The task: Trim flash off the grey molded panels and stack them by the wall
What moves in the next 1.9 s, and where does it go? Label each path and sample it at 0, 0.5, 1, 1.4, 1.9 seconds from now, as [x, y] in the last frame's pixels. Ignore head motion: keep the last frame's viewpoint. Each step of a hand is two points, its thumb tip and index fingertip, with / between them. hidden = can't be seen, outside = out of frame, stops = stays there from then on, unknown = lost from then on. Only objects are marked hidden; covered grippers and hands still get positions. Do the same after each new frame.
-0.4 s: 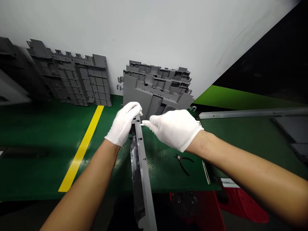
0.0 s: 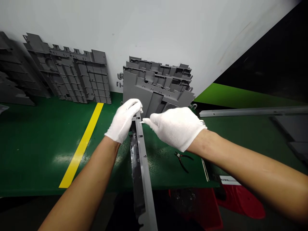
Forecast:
right hand: [147, 124]/[158, 125] [146, 126]/[159, 128] [148, 126]/[159, 127] [149, 128]/[160, 128] [145, 123]/[161, 133]

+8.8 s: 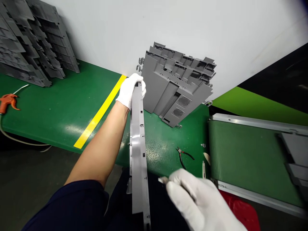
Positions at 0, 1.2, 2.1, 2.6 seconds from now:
grey molded panel: [138, 153] [136, 139] [138, 141] [138, 142]
white trimming knife: [165, 181] [144, 92] [146, 94] [145, 95]
right hand: [159, 182]/[172, 202] [144, 94]/[154, 97] [149, 100]/[155, 101] [147, 101]/[155, 102]

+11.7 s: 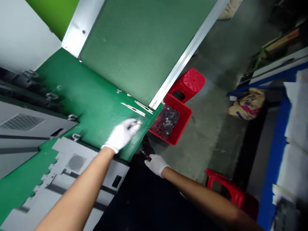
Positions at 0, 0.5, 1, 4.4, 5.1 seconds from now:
grey molded panel with vents: [72, 189] [68, 195] [64, 202] [77, 187] [78, 186]
red and black side cutters: [146, 156] [138, 153] [99, 154] [138, 148] [129, 150]
right hand: [146, 161]/[148, 163] [136, 157]/[140, 160] [92, 158]/[107, 159] [137, 149]/[145, 154] [127, 153]/[137, 152]

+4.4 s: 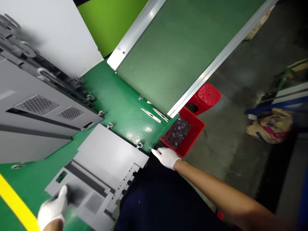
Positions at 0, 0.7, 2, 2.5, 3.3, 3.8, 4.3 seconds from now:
grey molded panel with vents: [99, 175] [104, 172] [105, 173] [105, 173] [103, 168] [103, 181] hidden
red and black side cutters: [153, 150] [145, 150] [145, 148] [147, 143] [162, 147] [135, 146] [120, 146]
left hand: [69, 187]/[76, 189] [144, 144]/[140, 147] [143, 143]/[139, 147] [145, 135]/[140, 141] [115, 126]/[114, 127] [126, 132]/[122, 139] unknown
right hand: [153, 151]/[158, 157] [144, 153]/[151, 154] [143, 151]/[149, 151] [146, 146]/[153, 149] [164, 148]/[166, 160] [134, 147]/[138, 156] [120, 146]/[126, 153]

